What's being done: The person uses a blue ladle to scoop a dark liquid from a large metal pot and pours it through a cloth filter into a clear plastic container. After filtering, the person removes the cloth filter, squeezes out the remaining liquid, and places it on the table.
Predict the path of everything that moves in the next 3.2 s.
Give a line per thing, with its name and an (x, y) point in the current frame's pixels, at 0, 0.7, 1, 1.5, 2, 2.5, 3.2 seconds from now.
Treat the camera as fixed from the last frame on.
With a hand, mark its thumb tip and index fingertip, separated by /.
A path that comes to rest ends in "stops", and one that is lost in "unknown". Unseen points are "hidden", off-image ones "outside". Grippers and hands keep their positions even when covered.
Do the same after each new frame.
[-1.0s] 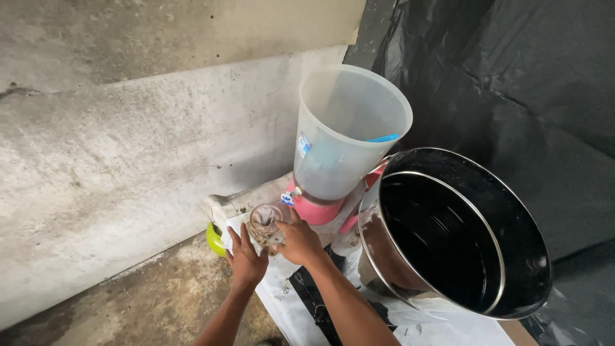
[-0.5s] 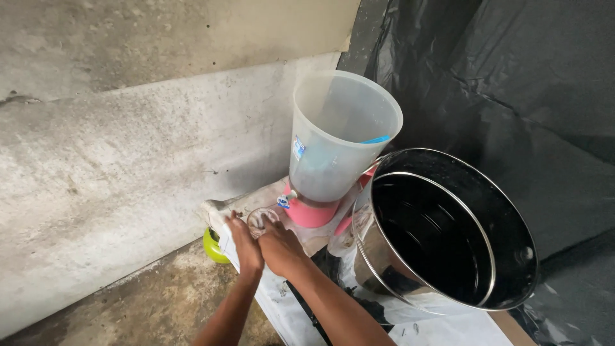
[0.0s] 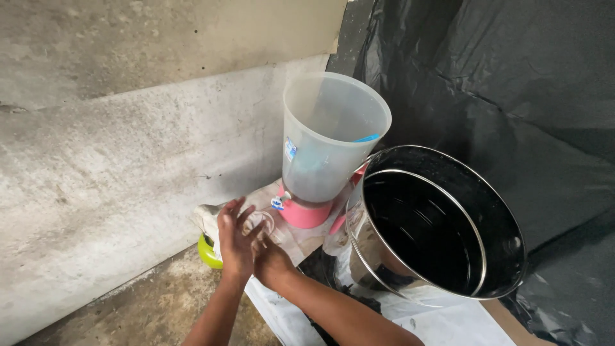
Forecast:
blue plastic ladle: (367, 138) (367, 138) (367, 138) (367, 138) (351, 139) (338, 139) (374, 96)
left hand: (224, 213)/(234, 201) (247, 241)/(223, 217) (267, 192)/(234, 172) (309, 120)/(302, 108) (325, 124)/(332, 118) (318, 118)/(326, 116) (314, 109)/(323, 95)
right hand: (258, 264)/(258, 258) (276, 228)/(256, 208) (278, 180)/(273, 142) (359, 108)/(368, 104) (348, 145)/(346, 137) (356, 129)/(354, 130) (432, 115)/(429, 122)

